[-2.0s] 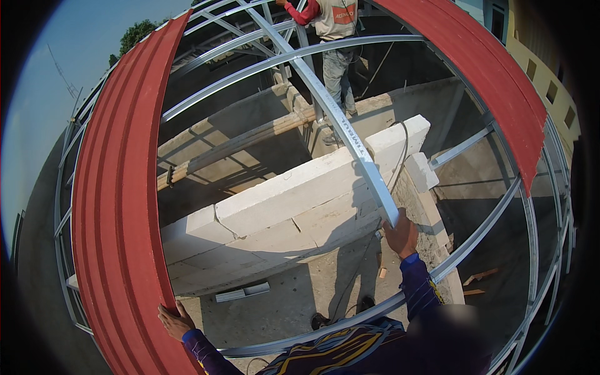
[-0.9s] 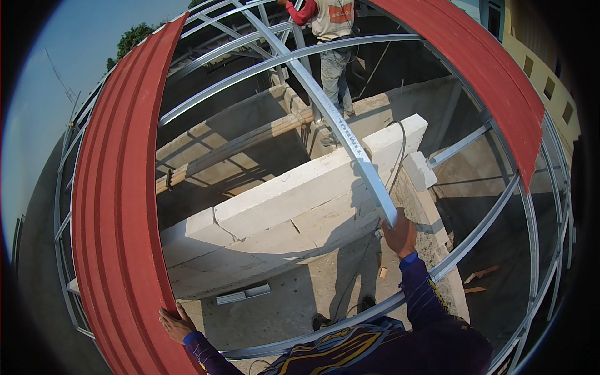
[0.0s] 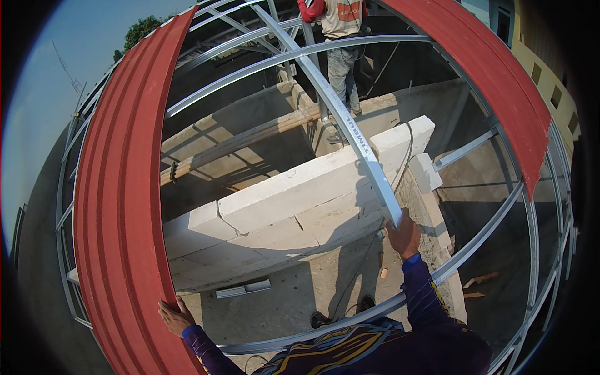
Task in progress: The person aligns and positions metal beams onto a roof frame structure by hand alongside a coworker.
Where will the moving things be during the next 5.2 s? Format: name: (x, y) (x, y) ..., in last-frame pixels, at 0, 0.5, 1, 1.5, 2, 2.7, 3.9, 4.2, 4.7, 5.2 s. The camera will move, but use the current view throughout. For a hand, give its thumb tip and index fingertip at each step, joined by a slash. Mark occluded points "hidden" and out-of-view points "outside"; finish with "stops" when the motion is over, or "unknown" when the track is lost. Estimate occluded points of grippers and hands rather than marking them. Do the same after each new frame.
right hand: (389, 222)/(401, 216) (390, 223)/(401, 210) (390, 225)/(401, 212) (389, 222)/(402, 215) (390, 223)/(402, 215) (389, 223)/(402, 216) (386, 219)/(398, 212) (388, 223)/(400, 216) (380, 218)/(394, 205) (406, 258)/(433, 249)

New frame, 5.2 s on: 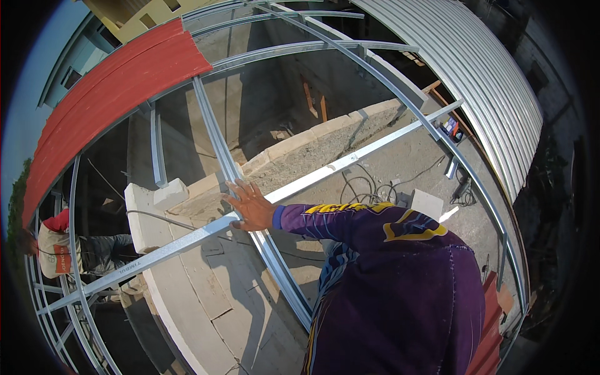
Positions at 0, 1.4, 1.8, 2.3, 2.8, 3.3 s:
left hand: (224, 364)/outside outside unknown
right hand: (231, 224)/(223, 196) (234, 244)/(224, 226) (240, 247)/(223, 229) (247, 238)/(228, 224) (245, 235)/(227, 222) (240, 228)/(221, 217)

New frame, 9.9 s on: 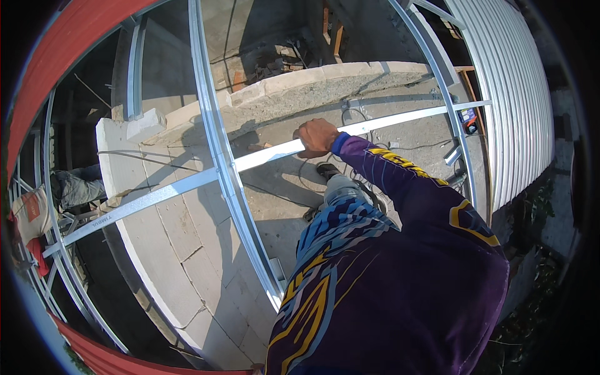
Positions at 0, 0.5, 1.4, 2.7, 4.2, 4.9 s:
right hand: (302, 155)/(302, 140) (306, 151)/(301, 135) (314, 140)/(308, 128) (314, 140)/(308, 125) (315, 137)/(309, 125) (205, 143)/(189, 128)

